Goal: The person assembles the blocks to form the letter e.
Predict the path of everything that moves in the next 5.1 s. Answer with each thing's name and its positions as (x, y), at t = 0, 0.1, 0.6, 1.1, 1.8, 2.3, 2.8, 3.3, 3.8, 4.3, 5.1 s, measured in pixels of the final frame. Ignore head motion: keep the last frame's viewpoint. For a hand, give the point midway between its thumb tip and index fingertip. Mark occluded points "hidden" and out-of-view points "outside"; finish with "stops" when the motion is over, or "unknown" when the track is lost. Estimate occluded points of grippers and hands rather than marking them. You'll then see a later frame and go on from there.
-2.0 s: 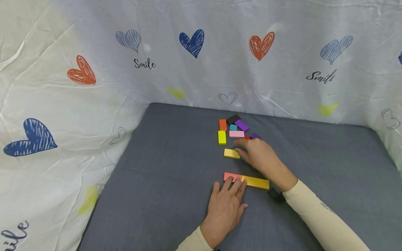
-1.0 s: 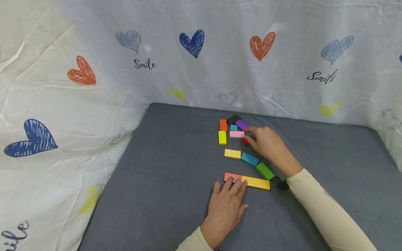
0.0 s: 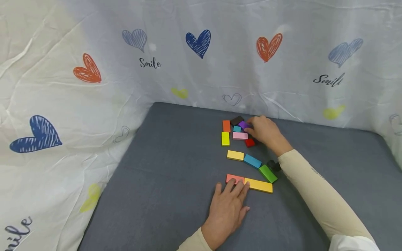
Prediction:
long purple block: (245, 125) (245, 125) (244, 126) (245, 124) (226, 142) (221, 150) (217, 156) stops
right hand: (245, 127) (244, 127) (244, 128) (243, 126) (227, 144) (221, 151) (218, 157) (216, 160) (217, 159) (217, 160) (233, 152)

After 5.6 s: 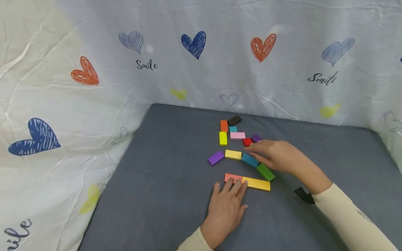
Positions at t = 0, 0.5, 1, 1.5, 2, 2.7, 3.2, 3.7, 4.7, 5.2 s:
left hand: (247, 197) (248, 197) (248, 196) (248, 196) (245, 184) (216, 167) (219, 167) (217, 160) (223, 136) (224, 136)
right hand: (248, 155) (258, 168) (264, 184) (264, 193) stops

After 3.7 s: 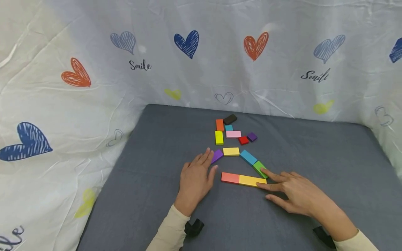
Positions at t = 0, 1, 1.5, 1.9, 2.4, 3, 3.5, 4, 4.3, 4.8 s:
bright lemon-yellow block: (219, 137) (219, 137) (219, 138) (219, 138) (215, 138) (206, 158) (205, 167) (207, 172) stops
left hand: (213, 160) (218, 135) (219, 135) (219, 137) (216, 139) (207, 160) (205, 169) (204, 176) stops

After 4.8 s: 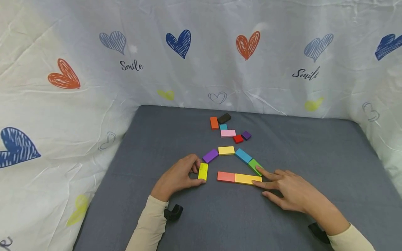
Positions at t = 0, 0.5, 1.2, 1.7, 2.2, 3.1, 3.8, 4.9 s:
small red square block: (238, 139) (238, 139) (238, 139) (238, 139) (238, 139) (238, 139) (241, 139) (229, 146)
left hand: (201, 176) (201, 176) (202, 175) (200, 166) (214, 144) (240, 137) (241, 140) (230, 149)

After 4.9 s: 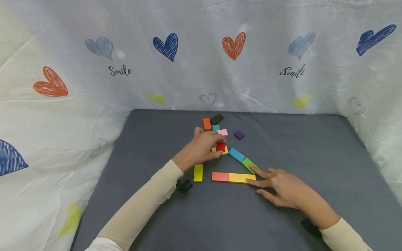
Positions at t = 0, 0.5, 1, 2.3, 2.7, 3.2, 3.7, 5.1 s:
small red square block: (221, 146) (213, 162) (208, 170) (207, 176) stops
left hand: (222, 149) (215, 164) (209, 172) (209, 177) (209, 177) (211, 164) (209, 147) (219, 134)

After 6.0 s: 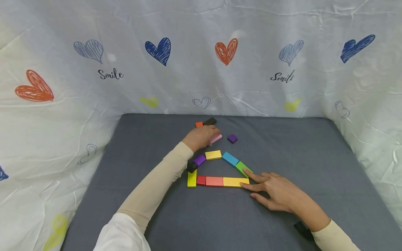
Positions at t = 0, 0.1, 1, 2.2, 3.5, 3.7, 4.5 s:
light pink block: (216, 139) (216, 139) (214, 138) (195, 164) (193, 200) stops
left hand: (215, 139) (215, 139) (215, 138) (195, 167) (194, 202) stops

